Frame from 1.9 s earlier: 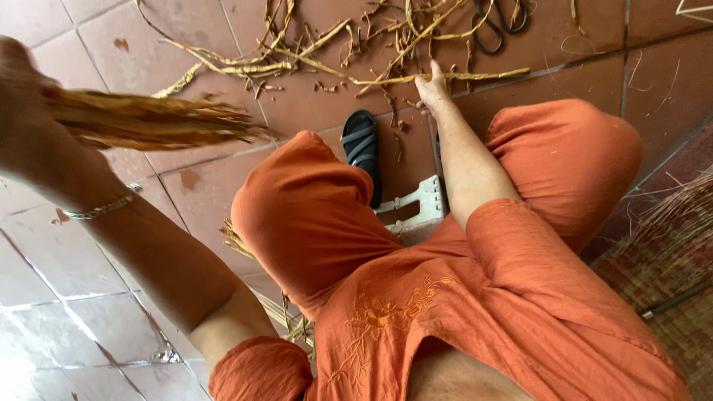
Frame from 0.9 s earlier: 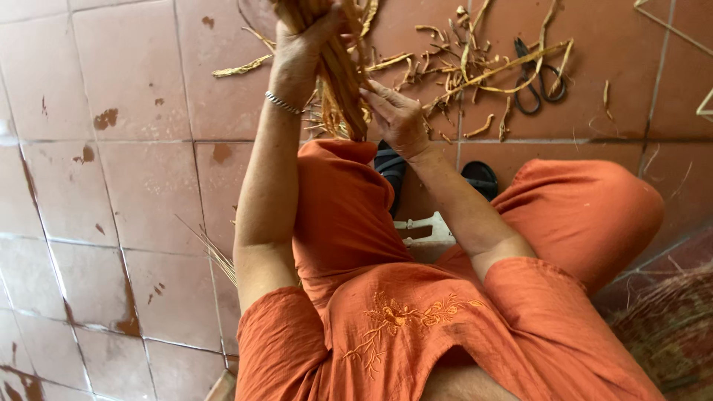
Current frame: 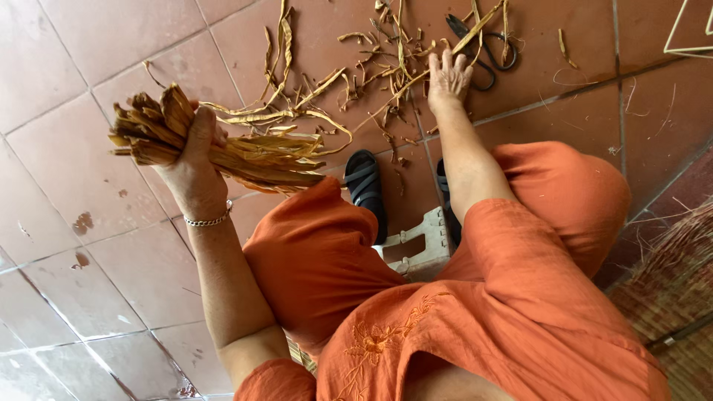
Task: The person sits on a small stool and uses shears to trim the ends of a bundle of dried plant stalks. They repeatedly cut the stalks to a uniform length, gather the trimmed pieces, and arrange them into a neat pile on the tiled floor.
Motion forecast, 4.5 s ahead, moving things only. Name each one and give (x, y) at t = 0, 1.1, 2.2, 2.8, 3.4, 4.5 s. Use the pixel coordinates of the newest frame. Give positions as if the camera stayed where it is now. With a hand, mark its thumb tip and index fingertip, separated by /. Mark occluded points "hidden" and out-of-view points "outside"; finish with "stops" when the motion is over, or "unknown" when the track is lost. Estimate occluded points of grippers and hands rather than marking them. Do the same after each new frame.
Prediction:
bundle of dried plant stalks: (217, 147) (244, 171) (272, 186) (236, 186) (121, 283) (170, 288)
single long dried stalk: (448, 58) (262, 191) (272, 234) hidden hidden hidden
handful of loose dried stalks: (281, 95) (281, 95) (281, 95) (281, 95) (281, 95) (338, 46)
left hand: (210, 115)/(192, 105) (199, 132)/(202, 124) (261, 150)/(261, 138) (173, 181)/(176, 174) (99, 287)/(70, 319) (146, 282)/(134, 280)
right hand: (448, 77)/(437, 48) (317, 135)/(315, 147) (289, 146)/(286, 139) (303, 159)/(311, 164) (325, 131)/(306, 102) (306, 146)/(303, 143)

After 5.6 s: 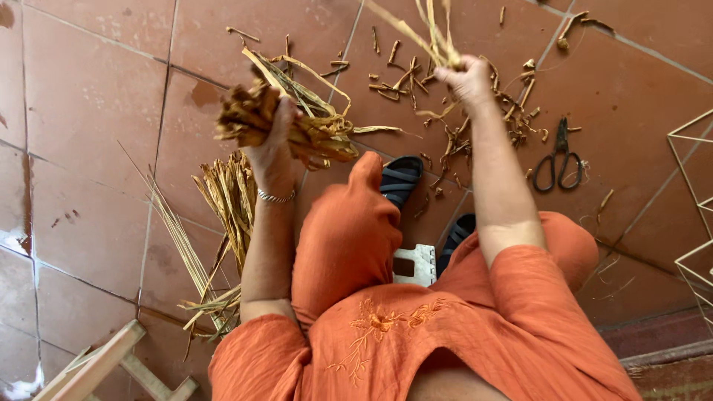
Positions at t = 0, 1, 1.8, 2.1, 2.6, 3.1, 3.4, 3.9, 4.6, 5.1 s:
bundle of dried plant stalks: (287, 123) (450, 198) (448, 169) (459, 184) (466, 184) (441, 187) (430, 161) (459, 215) (432, 200) (466, 195)
handful of loose dried stalks: (440, 47) (606, 189) (628, 173) (548, 173) (523, 185) (623, 161) (592, 207) (479, 222) (636, 197) (533, 192)
left hand: (287, 103)/(275, 92) (494, 176)/(509, 154) (502, 137)/(496, 120) (512, 152)/(515, 140) (512, 169)/(519, 157) (484, 172)/(483, 158) (470, 132)/(468, 109) (496, 197)/(515, 187) (465, 186)/(474, 166) (508, 179)/(511, 151)
right hand: (437, 73)/(444, 71) (578, 211)/(553, 197) (581, 201)/(612, 159) (520, 194)/(540, 167) (497, 207)/(488, 182) (711, 156)/(691, 144) (666, 155)/(642, 157) (538, 178)/(504, 181) outside/(692, 156) (524, 192)/(529, 216)

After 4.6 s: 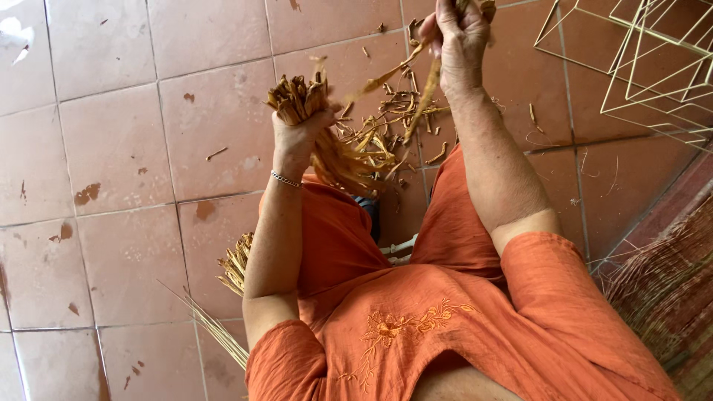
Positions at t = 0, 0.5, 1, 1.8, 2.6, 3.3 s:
bundle of dried plant stalks: (321, 134) (337, 117) (331, 121) (321, 111) (348, 128) (352, 128)
handful of loose dried stalks: (437, 56) (369, 88) (358, 100) hidden hidden hidden
left hand: (331, 112)/(327, 97) (343, 87)/(338, 74) (339, 91)/(335, 78) (305, 80)/(311, 62) (361, 101)/(362, 81) (363, 91)/(368, 88)
right hand: outside/(434, 14) (363, 91)/(380, 104) (355, 116)/(353, 100) (360, 107)/(341, 85) (372, 79)/(361, 67) (380, 66)/(378, 71)

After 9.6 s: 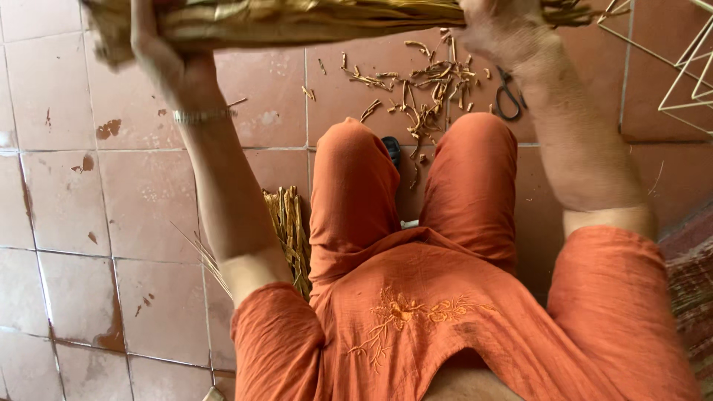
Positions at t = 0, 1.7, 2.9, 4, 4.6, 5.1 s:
bundle of dried plant stalks: (323, 20) (385, 44) (307, 27) (260, 106) (269, 109) (276, 107)
black metal shears: (507, 91) (507, 91) (504, 86) (384, 102) (410, 105) (412, 107)
right hand: (445, 18)/(457, 20) (551, 37)/(557, 25) (499, 100)/(517, 76) (390, 116)/(365, 89) (403, 124)/(389, 90) (409, 123)/(396, 100)

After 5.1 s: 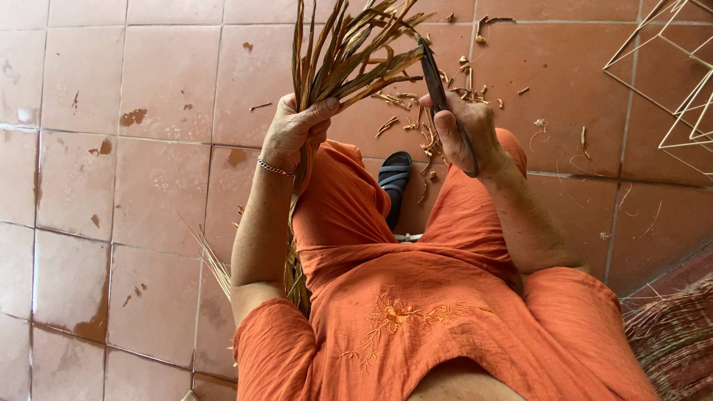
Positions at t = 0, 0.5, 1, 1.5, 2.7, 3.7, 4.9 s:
bundle of dried plant stalks: (319, 89) (314, 96) (335, 101) (339, 102) (348, 109) (353, 110) (365, 120)
black metal shears: (443, 102) (483, 95) (454, 103) (450, 108) (459, 88) (478, 79) (467, 70)
left hand: (334, 101)/(330, 104) (333, 105)/(328, 106) (349, 114)/(346, 109) (353, 118)/(351, 115) (360, 124)/(357, 118) (352, 115)/(355, 127) (368, 128)/(369, 140)
right hand: (442, 113)/(428, 98) (495, 102)/(463, 75) (447, 112)/(436, 72) (446, 111)/(434, 106) (464, 86)/(436, 74) (471, 74)/(450, 58) (467, 77)/(450, 66)

